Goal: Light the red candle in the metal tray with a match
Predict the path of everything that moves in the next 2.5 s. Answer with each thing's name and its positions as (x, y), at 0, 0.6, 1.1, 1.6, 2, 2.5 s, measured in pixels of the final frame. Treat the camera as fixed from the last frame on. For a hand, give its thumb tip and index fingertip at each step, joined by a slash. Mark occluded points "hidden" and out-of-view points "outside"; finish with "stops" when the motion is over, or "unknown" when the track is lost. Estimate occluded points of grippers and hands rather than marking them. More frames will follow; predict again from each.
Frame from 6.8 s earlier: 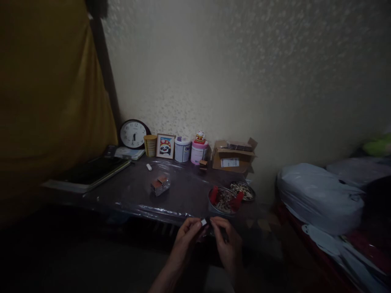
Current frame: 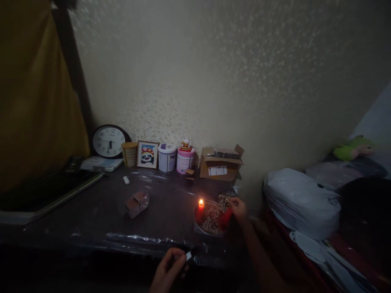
small brown matchbox: (188, 257) (189, 263) (185, 270) (184, 271) (184, 274) (184, 269)
left hand: (186, 255)/(185, 260) (188, 260)/(187, 266) (188, 272)/(184, 270) (183, 276)/(184, 267) (186, 279)/(187, 270) (179, 262)/(182, 265)
right hand: (228, 199)/(230, 202) (250, 214)/(245, 214) (191, 274)/(188, 269) (187, 278)/(188, 263) stops

